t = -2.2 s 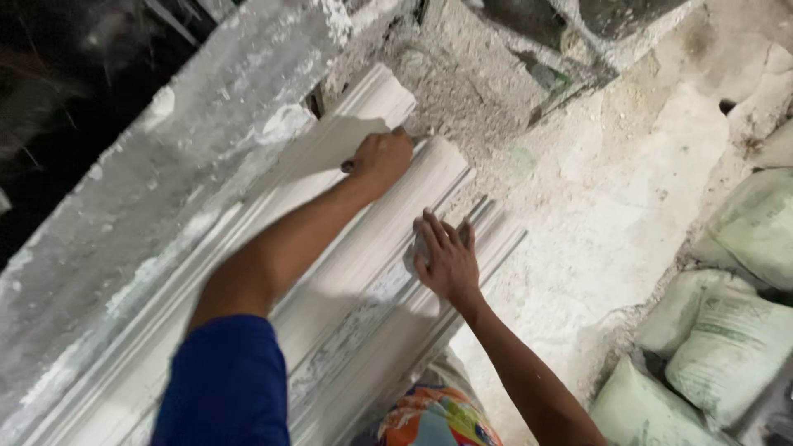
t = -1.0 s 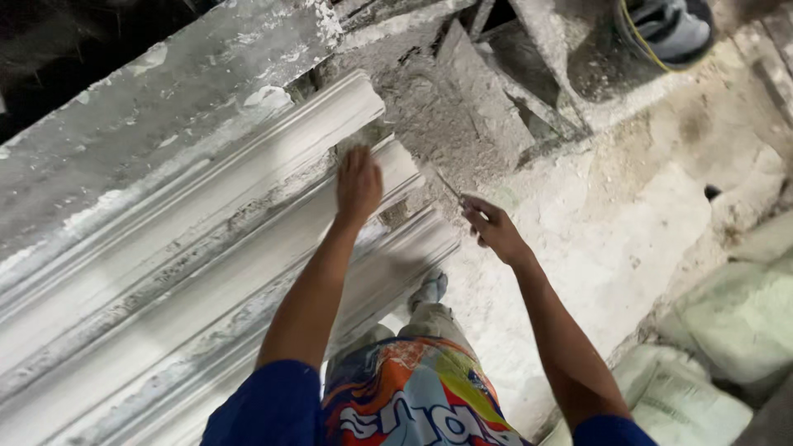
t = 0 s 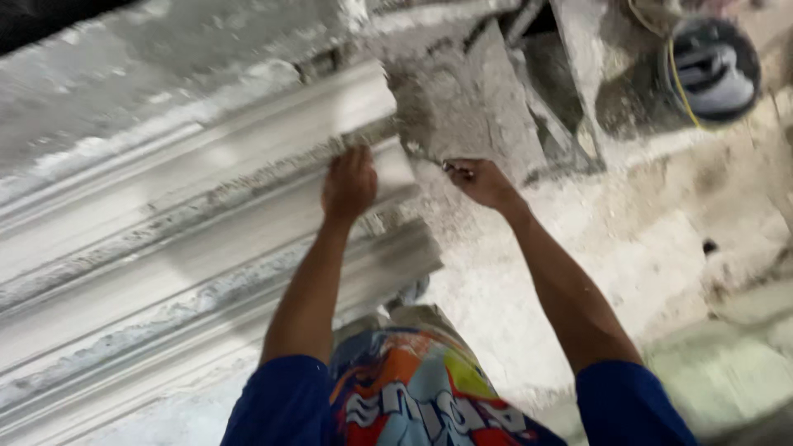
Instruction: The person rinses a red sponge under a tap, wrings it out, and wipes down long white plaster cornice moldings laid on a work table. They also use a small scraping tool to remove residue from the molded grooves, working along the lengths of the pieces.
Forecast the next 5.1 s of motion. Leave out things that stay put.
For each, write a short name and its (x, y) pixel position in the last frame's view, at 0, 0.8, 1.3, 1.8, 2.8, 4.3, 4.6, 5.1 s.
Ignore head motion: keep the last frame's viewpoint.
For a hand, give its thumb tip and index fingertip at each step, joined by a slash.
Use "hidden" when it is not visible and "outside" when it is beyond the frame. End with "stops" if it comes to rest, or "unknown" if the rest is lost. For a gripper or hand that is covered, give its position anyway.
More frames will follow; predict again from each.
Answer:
small metal scraper with dark handle: (440, 162) (469, 255) (477, 221) (262, 312) outside outside outside outside
left hand: (373, 168)/(367, 149) (385, 248)/(380, 226) (384, 243)/(380, 222) (273, 333)/(286, 315) outside outside outside outside
right hand: (452, 176)/(448, 167) (478, 266)/(473, 251) (485, 233)/(478, 219) (309, 353)/(288, 324) outside outside outside outside

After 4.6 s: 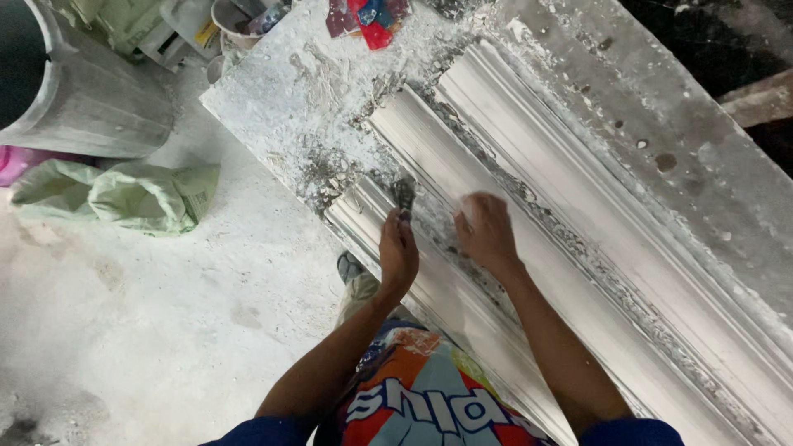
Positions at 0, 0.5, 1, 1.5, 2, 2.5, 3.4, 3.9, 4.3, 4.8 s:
small metal scraper with dark handle: (404, 207) (380, 165) (399, 179) (375, 142) (385, 168) (385, 155) (464, 244) (474, 246) (575, 356) (553, 333)
left hand: (408, 226)/(398, 210) (413, 205)/(396, 187) (402, 184)/(387, 159) (392, 166)/(390, 158) (367, 173)/(387, 159) (360, 160)/(381, 164) (446, 252)/(443, 249) (449, 252)/(464, 253) (563, 368)/(554, 360) (532, 341)/(542, 338)
right hand: (454, 216)/(462, 203) (450, 214)/(464, 180) (450, 211)/(465, 177) (460, 211)/(477, 175) (459, 257)/(488, 248) (450, 311)/(495, 323) (436, 301)/(480, 313) (530, 400)/(585, 431) (530, 397)/(586, 430) (528, 400)/(581, 436)

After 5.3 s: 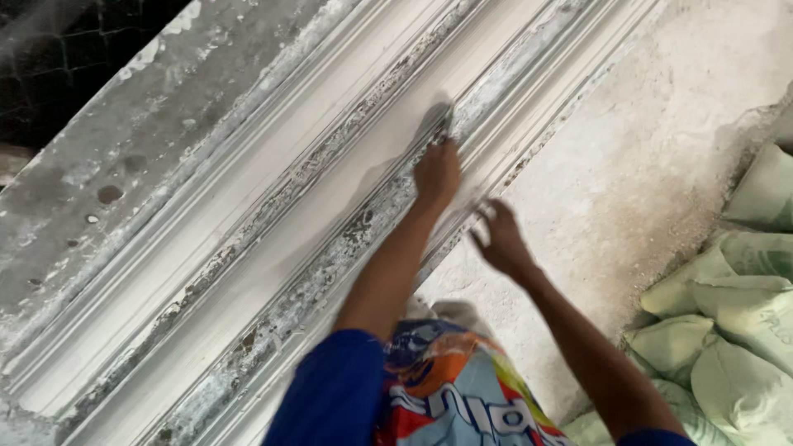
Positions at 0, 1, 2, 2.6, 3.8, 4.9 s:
small metal scraper with dark handle: (442, 133) (500, 63) (502, 65) (504, 69) (544, 26) outside
left hand: (450, 148)/(448, 146) (505, 82)/(502, 81) (510, 79)/(506, 79) (511, 87)/(507, 82) (553, 44)/(547, 40) outside
right hand: (468, 234)/(474, 208) (558, 93)/(581, 51) (582, 45)/outside (588, 46)/outside (633, 4)/outside outside

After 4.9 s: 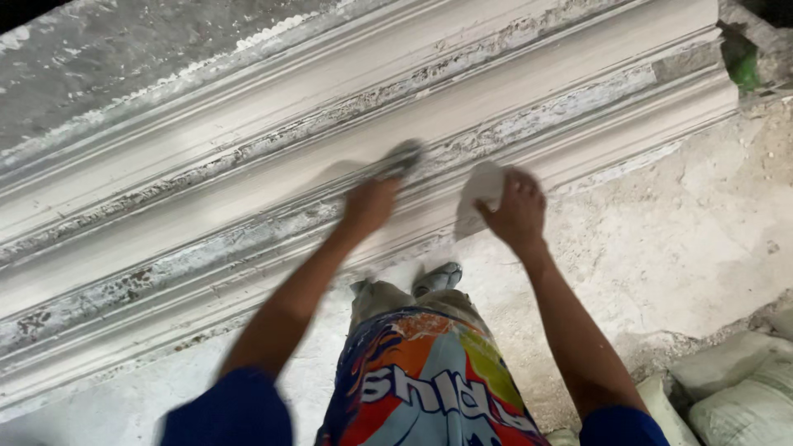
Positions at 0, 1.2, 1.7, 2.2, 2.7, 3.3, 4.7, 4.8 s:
small metal scraper with dark handle: (394, 170) (437, 156) (482, 145) (551, 118) (539, 119) (626, 89) (323, 358) (297, 392)
left hand: (394, 195)/(398, 188) (433, 179)/(440, 171) (476, 172)/(485, 155) (551, 141)/(554, 134) (534, 145)/(541, 133) (635, 119)/(636, 101) (343, 367)/(329, 360) (319, 401)/(307, 393)
right hand: (474, 206)/(511, 167) (484, 194)/(533, 156) (532, 202)/(553, 174) (592, 170)/(607, 151) (694, 96)/(715, 70) (677, 78)/(693, 49) (356, 253)/(354, 247) (314, 281)/(320, 275)

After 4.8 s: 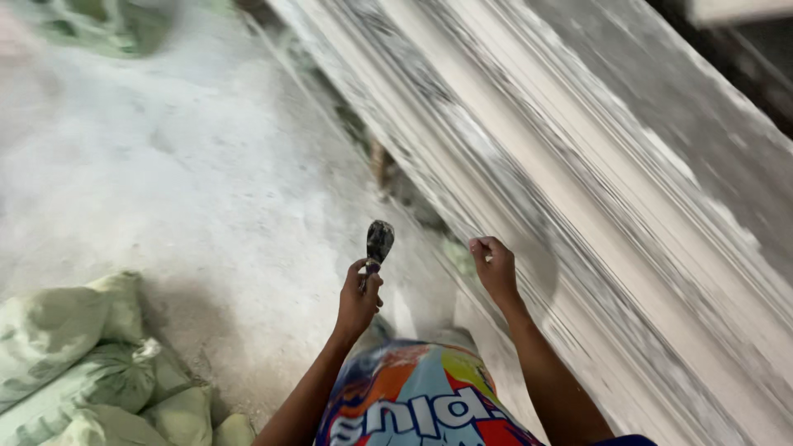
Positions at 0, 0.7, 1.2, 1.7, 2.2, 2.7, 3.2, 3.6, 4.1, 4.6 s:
small metal scraper with dark handle: (375, 254) (297, 81) outside outside outside outside outside outside outside outside
left hand: (377, 276)/(370, 262) (301, 82)/(302, 91) outside outside outside outside outside outside outside outside
right hand: (472, 243)/(474, 246) (343, 96)/(349, 92) outside outside outside outside outside outside outside outside

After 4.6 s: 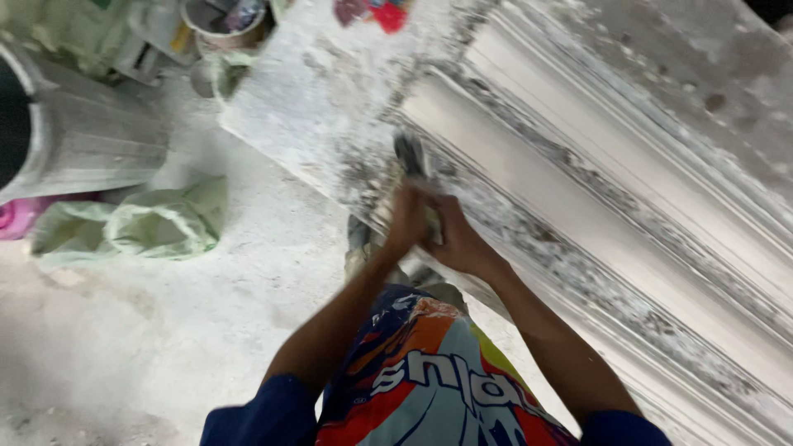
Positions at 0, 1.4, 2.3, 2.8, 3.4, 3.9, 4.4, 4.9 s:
small metal scraper with dark handle: (418, 180) (466, 221) (561, 291) (584, 300) (543, 273) (574, 299) (655, 357) (607, 317)
left hand: (427, 189)/(426, 178) (458, 218)/(458, 215) (551, 286)/(544, 280) (577, 295)/(566, 285) (529, 267)/(540, 263) (558, 287)/(570, 290) (640, 345)/(647, 349) (589, 311)/(602, 309)
right hand: (428, 236)/(431, 196) (501, 306)/(557, 342) (512, 317)/(564, 352) (508, 325)/(546, 335) (564, 348)/(615, 379) (559, 351)/(616, 384) (565, 358)/(613, 387) (634, 412)/(682, 437)

